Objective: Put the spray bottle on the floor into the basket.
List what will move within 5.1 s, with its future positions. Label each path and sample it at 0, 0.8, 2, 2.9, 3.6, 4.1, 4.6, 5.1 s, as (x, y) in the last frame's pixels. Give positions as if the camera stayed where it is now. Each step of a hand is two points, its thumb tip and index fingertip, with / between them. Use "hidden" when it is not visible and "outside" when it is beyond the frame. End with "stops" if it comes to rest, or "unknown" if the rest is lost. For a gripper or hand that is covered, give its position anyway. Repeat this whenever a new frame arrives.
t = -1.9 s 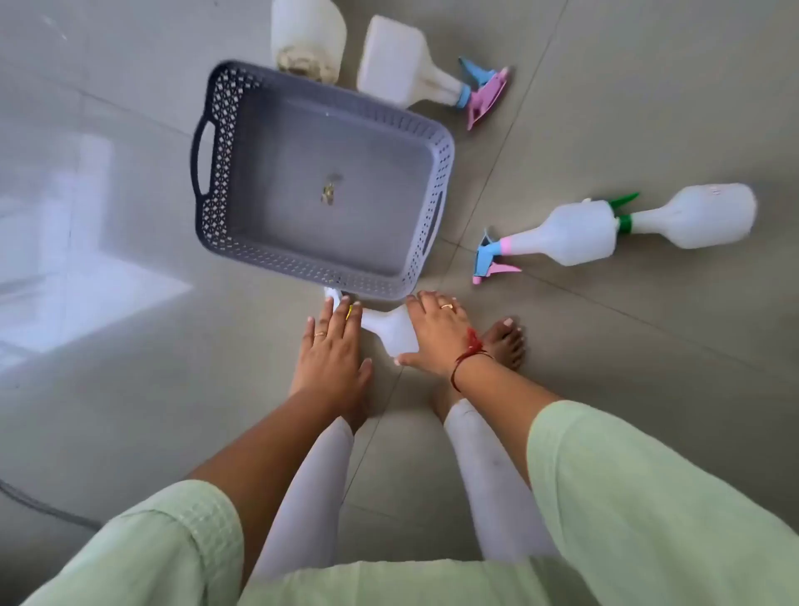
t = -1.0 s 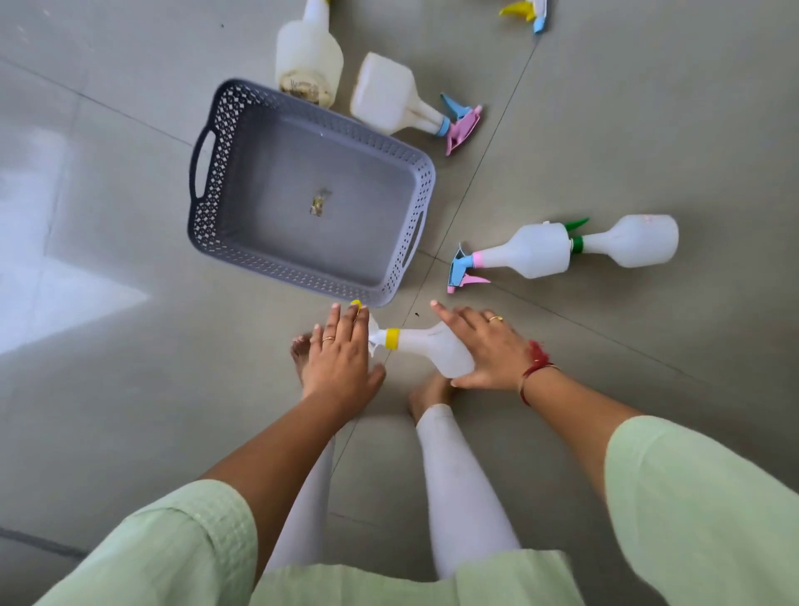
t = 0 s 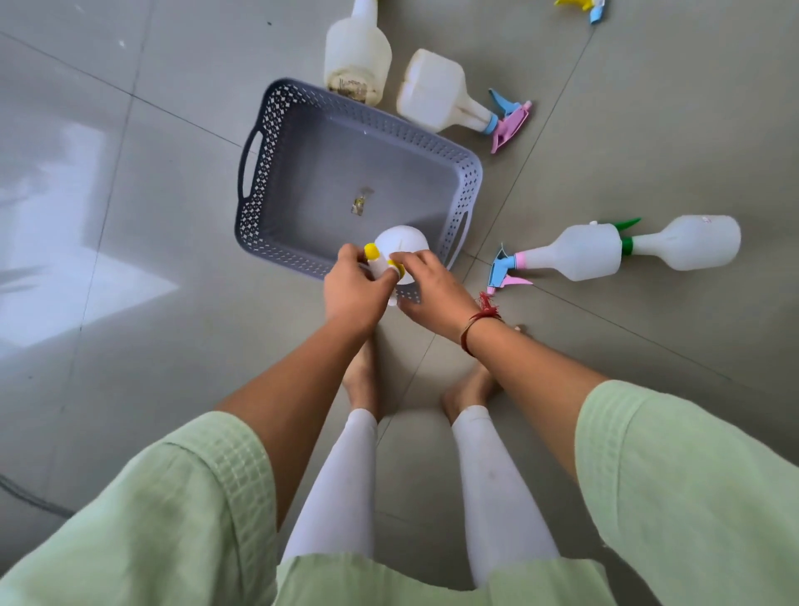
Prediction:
gray plastic basket: (358, 191) (358, 191) (388, 229) (383, 237) stops
spray bottle with yellow nozzle: (397, 254) (412, 270) (440, 299) (440, 299) (440, 299) (447, 297) stops
spray bottle with blue head and pink trigger: (571, 254) (571, 254) (571, 254) (589, 257) (505, 204) (472, 222) (466, 229) (459, 237)
left hand: (394, 265)/(372, 265) (434, 292)/(415, 278) (362, 262)/(353, 240) (417, 237)/(411, 216) (451, 317)/(429, 267) (458, 314)/(451, 277) (463, 318)/(444, 277) (469, 318)/(441, 275)
right hand: (402, 297)/(393, 256) (454, 302)/(451, 260) (482, 273)/(491, 259) (537, 255)/(542, 246) (508, 192)/(529, 180) (468, 231)/(485, 207) (470, 246)/(464, 215) (473, 217)/(483, 204)

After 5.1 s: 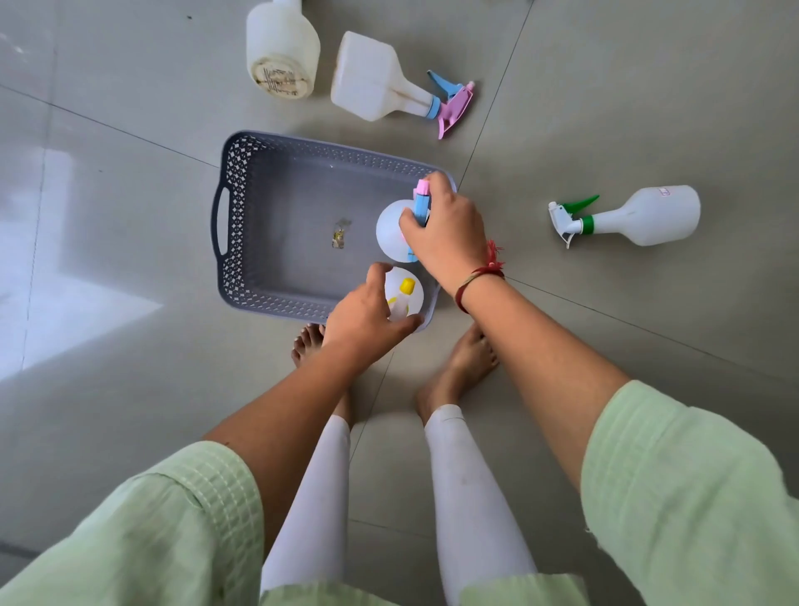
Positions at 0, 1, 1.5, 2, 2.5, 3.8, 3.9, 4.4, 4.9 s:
spray bottle with green trigger: (643, 217) (653, 217) (647, 209) (559, 130) (292, 147) (332, 281) stops
spray bottle with pink head and blue trigger: (386, 84) (386, 84) (386, 84) (386, 84) (386, 84) (386, 84) (386, 84) (386, 84) (398, 95)
left hand: (421, 313)/(390, 269) (514, 144)/(518, 92) (507, 161)/(514, 124) (449, 106)/(477, 76) (254, 211)/(273, 176) (292, 292)/(311, 281) (284, 284)/(298, 267) (286, 158)/(282, 131) (312, 189)/(319, 174)
right hand: (412, 204)/(423, 190) (586, 240)/(607, 207) (564, 238)/(575, 200) (552, 148)/(569, 95) (306, 162)/(309, 110) (309, 283)/(342, 234) (305, 249)/(327, 205) (421, 96)/(431, 63) (437, 134)/(457, 95)

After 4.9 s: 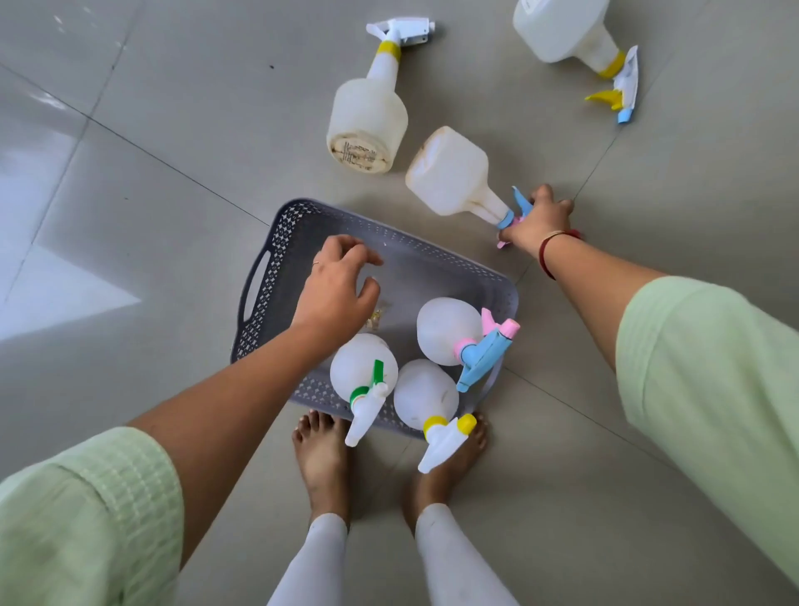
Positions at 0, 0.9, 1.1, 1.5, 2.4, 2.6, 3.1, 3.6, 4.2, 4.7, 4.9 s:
spray bottle with pink head and blue trigger: (464, 182) (405, 263) (397, 294) (386, 286) stops
stained spray bottle with white head and yellow collar: (371, 110) (371, 110) (371, 110) (371, 110) (369, 109) (378, 112) (264, 134) (264, 303) (287, 350) (288, 340) (295, 340)
left hand: (368, 278)/(377, 259) (325, 334)/(327, 320) (369, 384)/(340, 364) (398, 405)/(353, 363) (292, 287)/(301, 281) (288, 298)/(297, 301) (140, 179)/(176, 198) (241, 302)/(222, 277) (291, 380)/(267, 347) (195, 418)/(211, 364) (165, 382)/(176, 329)
right hand: (502, 234)/(529, 201) (465, 266)/(458, 163) (427, 292)/(425, 228) (381, 292)/(404, 227) (312, 109)/(391, 102) (322, 107)/(393, 104) (234, 207)/(268, 92) (202, 299)/(170, 189) (222, 383)/(232, 333) (256, 386)/(243, 291) (247, 385)/(244, 278)

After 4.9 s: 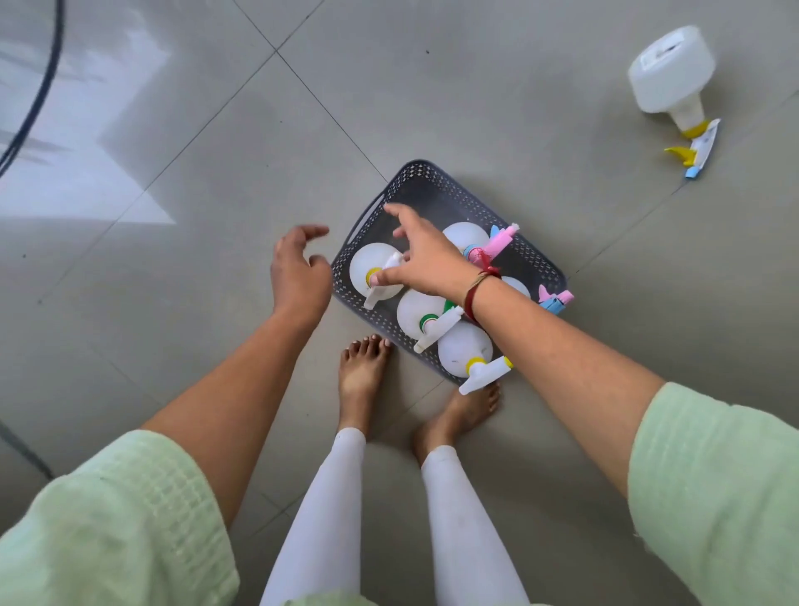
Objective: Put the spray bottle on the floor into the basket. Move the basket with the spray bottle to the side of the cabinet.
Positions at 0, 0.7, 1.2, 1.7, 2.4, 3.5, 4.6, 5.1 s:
spray bottle with yellow trigger and blue nozzle: (677, 84) (677, 84) (674, 85) (640, 116) (402, 170) (420, 213) (414, 221) (414, 221)
left hand: (308, 261)/(322, 226) (589, 125)/(604, 91) (585, 95)/(600, 75) (578, 109)/(591, 74) (444, 173)/(434, 121) (375, 294)/(350, 247) (358, 239)/(343, 204) (364, 260)/(356, 247)
right hand: (370, 278)/(384, 204) (654, 167)/(682, 151) (673, 136)/(726, 84) (664, 151)/(680, 128) (529, 119)/(481, 100) (448, 191)/(420, 205) (623, 310)/(637, 293) (503, 343)/(503, 340)

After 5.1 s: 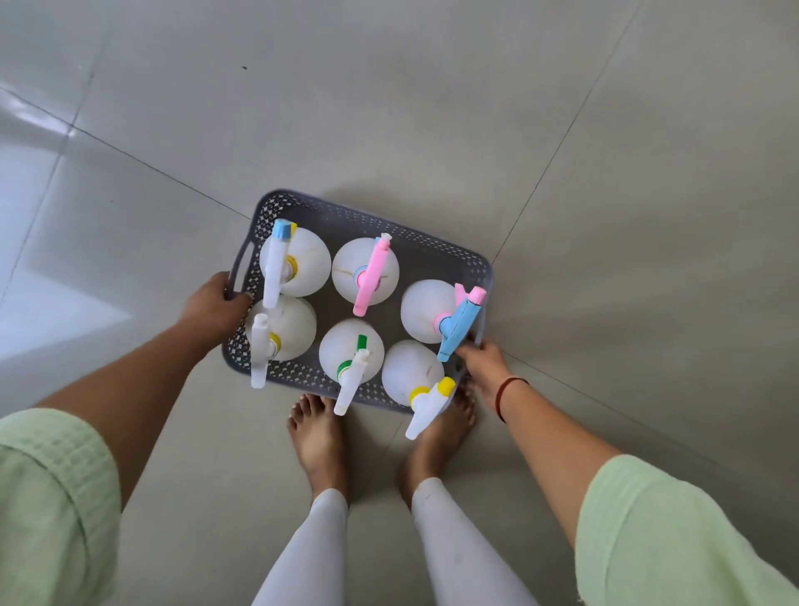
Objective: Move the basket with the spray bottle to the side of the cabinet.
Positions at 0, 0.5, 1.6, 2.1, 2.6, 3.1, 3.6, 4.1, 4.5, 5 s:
gray plastic basket: (358, 304) (372, 313) hidden hidden hidden hidden hidden hidden outside outside
left hand: (261, 322)/(250, 308) (228, 281)/(233, 270) unknown
right hand: (453, 350)/(454, 344) (492, 350)/(487, 345) unknown

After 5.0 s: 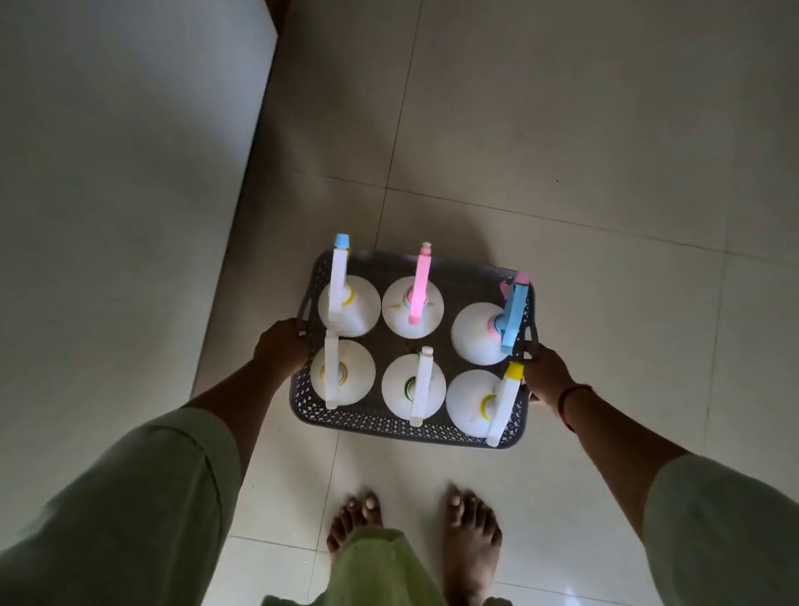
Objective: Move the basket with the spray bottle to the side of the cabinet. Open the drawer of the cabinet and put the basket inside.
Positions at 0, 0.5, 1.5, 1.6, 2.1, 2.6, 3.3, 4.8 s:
left hand: (314, 332)/(308, 329) (280, 375)/(260, 353) outside outside outside outside outside outside
right hand: (516, 360)/(511, 346) (544, 373)/(552, 361) outside outside outside outside outside (516, 530)/(534, 416)

